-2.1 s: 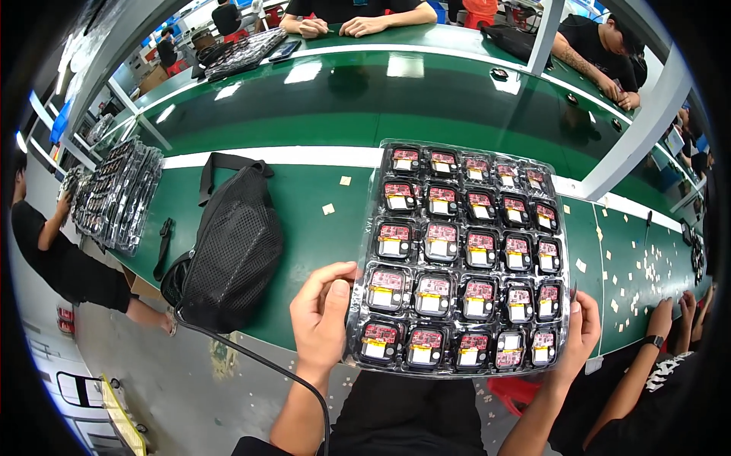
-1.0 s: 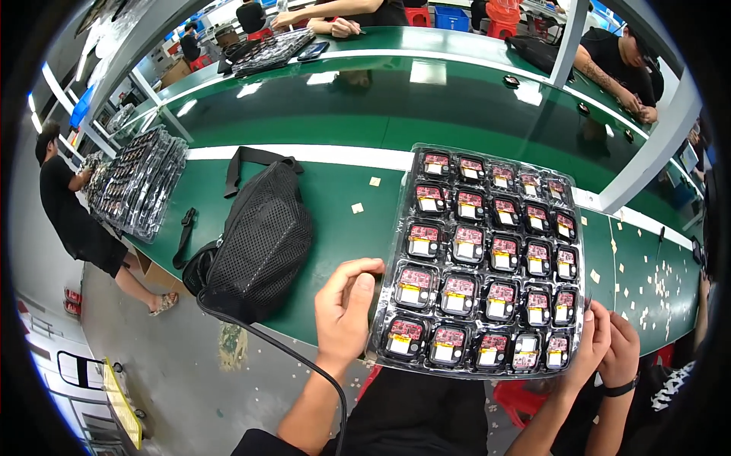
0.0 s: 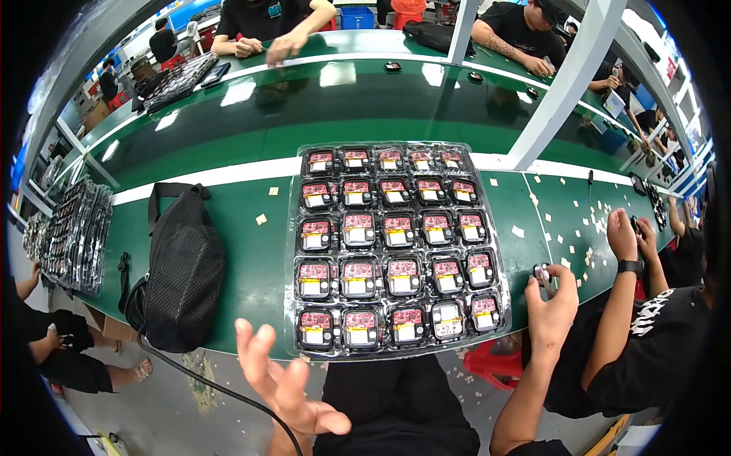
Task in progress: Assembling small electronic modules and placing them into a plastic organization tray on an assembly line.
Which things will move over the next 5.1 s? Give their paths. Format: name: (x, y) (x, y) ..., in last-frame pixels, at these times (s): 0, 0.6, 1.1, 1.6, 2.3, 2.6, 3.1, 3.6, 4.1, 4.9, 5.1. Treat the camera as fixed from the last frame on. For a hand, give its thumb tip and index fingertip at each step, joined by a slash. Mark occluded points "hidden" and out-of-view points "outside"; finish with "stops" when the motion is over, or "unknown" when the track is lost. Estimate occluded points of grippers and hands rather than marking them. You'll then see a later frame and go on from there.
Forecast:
small black electronic module: (541, 275) (426, 389) (412, 378) (417, 381) (416, 380) (419, 382) (415, 382) (411, 378) (411, 379) (369, 335) (397, 190)
metal tweezers: (546, 287) (465, 414) (436, 364) (439, 366) (437, 365) (436, 367) (436, 367) (431, 366) (431, 368) (539, 280) (526, 262)
left hand: (344, 430)/(280, 348) (415, 412)/(427, 350) (418, 411)/(403, 352) (422, 410)/(404, 353) (423, 410)/(405, 356) (428, 409)/(405, 355) (424, 408)/(406, 350) (418, 403)/(402, 346) (421, 405)/(401, 348) (392, 374)/(352, 292) (413, 211)/(406, 178)
right hand: (537, 280)/(551, 270) (420, 424)/(460, 373) (438, 371)/(449, 358) (440, 369)/(452, 359) (439, 368)/(452, 360) (437, 370)/(448, 362) (439, 370)/(451, 362) (432, 369)/(445, 360) (433, 372)/(446, 362) (542, 289)/(541, 282) (527, 271)/(524, 266)

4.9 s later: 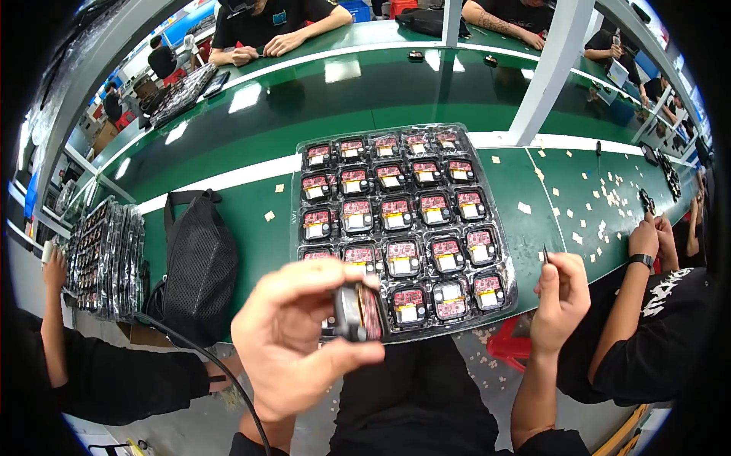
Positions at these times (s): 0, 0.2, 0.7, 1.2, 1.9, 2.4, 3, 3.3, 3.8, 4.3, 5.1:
small black electronic module: (359, 312) (386, 174) (393, 143) (383, 146) stops
small black electronic module: hidden hidden hidden hidden hidden hidden hidden (544, 234) (556, 232) (406, 369) (389, 368)
metal tweezers: (545, 255) (533, 239) (524, 243) (519, 244) (515, 239) (510, 241) (512, 249) (527, 250) (567, 246) (449, 386) (425, 354)
left hand: (384, 351)/(337, 271) (404, 193)/(393, 162) (407, 149)/(391, 141) (391, 152)/(372, 123) (272, 267)/(286, 272) (272, 274)/(286, 278) (238, 312)/(253, 281) (279, 354)/(258, 296) (391, 409)/(361, 368) (403, 410)/(404, 342) (382, 403)/(389, 335)
right hand: (548, 264)/(548, 257) (534, 248)/(532, 243) (528, 252)/(527, 249) (523, 253)/(522, 250) (521, 244)/(522, 241) (518, 250)/(518, 245) (516, 255)/(520, 253) (532, 261)/(539, 250) (551, 246)/(564, 235) (406, 406)/(448, 354) (432, 355)/(435, 348)

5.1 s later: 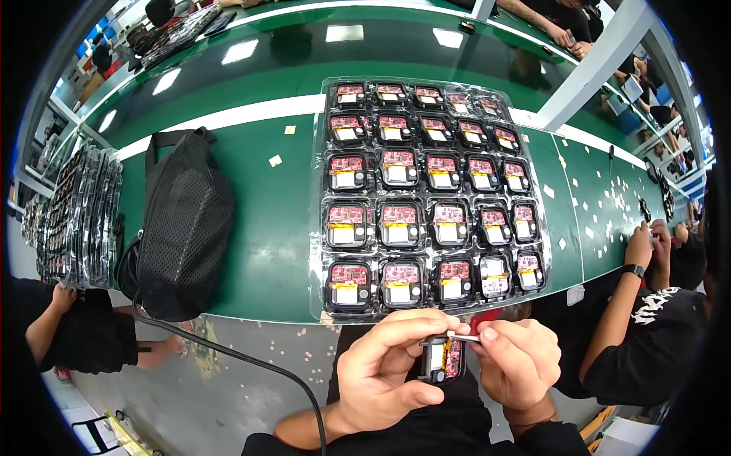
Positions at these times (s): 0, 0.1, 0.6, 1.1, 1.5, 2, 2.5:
small black electronic module: (443, 358) (437, 357) (448, 353) (445, 352) (430, 345) (467, 102) hidden
metal tweezers: (466, 337) (465, 342) (469, 336) (461, 335) (596, 251) (553, 228) (552, 230)
left hand: (441, 402)/(433, 316) (435, 402)/(430, 315) (447, 401)/(441, 314) (449, 396)/(440, 318) (454, 430)/(406, 303) (487, 120)/(473, 95) (529, 168)/(532, 123)
right hand: (469, 338)/(482, 331) (467, 342)/(481, 333) (466, 341)/(483, 330) (467, 336)/(475, 329) (587, 262)/(590, 250) (553, 236)/(552, 231) (550, 239)/(551, 235)

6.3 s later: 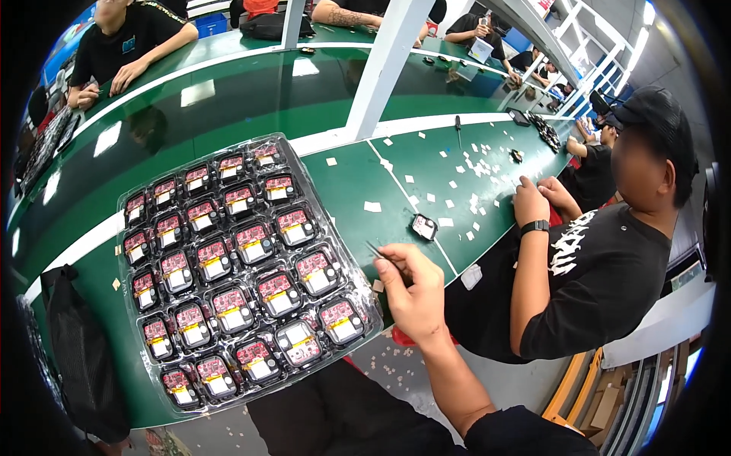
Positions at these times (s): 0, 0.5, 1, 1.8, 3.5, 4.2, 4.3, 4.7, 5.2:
small black electronic module: (424, 227) (420, 236) (413, 276) (285, 438) (290, 432) (281, 430) stops
metal tweezers: (376, 251) hidden hidden hidden (308, 390) (307, 404) stops
right hand: (380, 264)/(384, 253) (406, 241)/(423, 223) (402, 299)/(431, 251) (340, 414)/(336, 378) (341, 410)/(319, 394) (342, 410)/(311, 402) stops

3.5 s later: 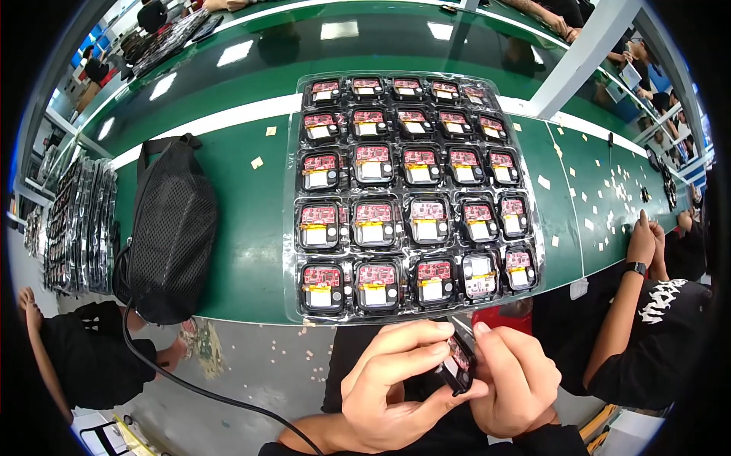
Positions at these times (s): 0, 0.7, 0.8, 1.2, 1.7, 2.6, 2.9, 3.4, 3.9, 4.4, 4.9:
small black electronic module: (456, 363) (447, 359) (448, 359) (444, 355) (445, 353) (429, 354) (432, 351) (430, 351) (432, 355) (433, 358) (437, 353)
metal tweezers: (464, 326) (457, 340) (457, 340) (454, 339) (454, 339) (450, 339) (450, 335) (454, 338) (452, 338) (455, 341) (455, 335)
left hand: (474, 380)/(443, 341) (468, 386)/(430, 325) (467, 387)/(430, 326) (466, 383)/(428, 323) (465, 379)/(432, 324) (448, 393)/(406, 311) (449, 392)/(407, 308) (444, 392)/(407, 310) (448, 391)/(415, 314) (449, 392)/(418, 317) (455, 387)/(425, 313)
right hand: (479, 356)/(481, 331) (480, 356)/(475, 337) (480, 356)/(475, 337) (479, 356)/(470, 336) (478, 355)/(473, 335) (477, 354)/(473, 338) (474, 354)/(472, 334) (473, 353)/(475, 339) (472, 345)/(469, 332) (464, 348)/(470, 334) (463, 341)/(470, 327)

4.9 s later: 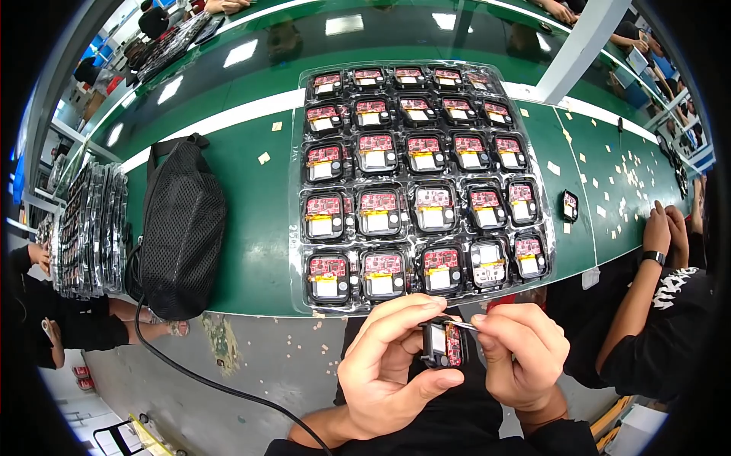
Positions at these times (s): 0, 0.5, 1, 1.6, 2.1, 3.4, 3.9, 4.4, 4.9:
small black electronic module: (443, 343) (445, 341) (416, 347) (488, 78) (483, 86) stops
metal tweezers: (464, 325) (460, 325) (577, 217) hidden hidden hidden hidden hidden hidden
left hand: (462, 378)/(432, 302) (462, 375)/(431, 302) (444, 395)/(381, 316) (498, 94)/(490, 63) (492, 106)/(480, 90) unknown
right hand: (473, 331)/(479, 317) (468, 331)/(474, 317) (580, 228)/(585, 216) (558, 214)/(568, 206) (558, 215)/(568, 206) (557, 206)/(563, 205) (563, 211)/(569, 211) (563, 212)/(570, 204) (556, 213)/(565, 206)

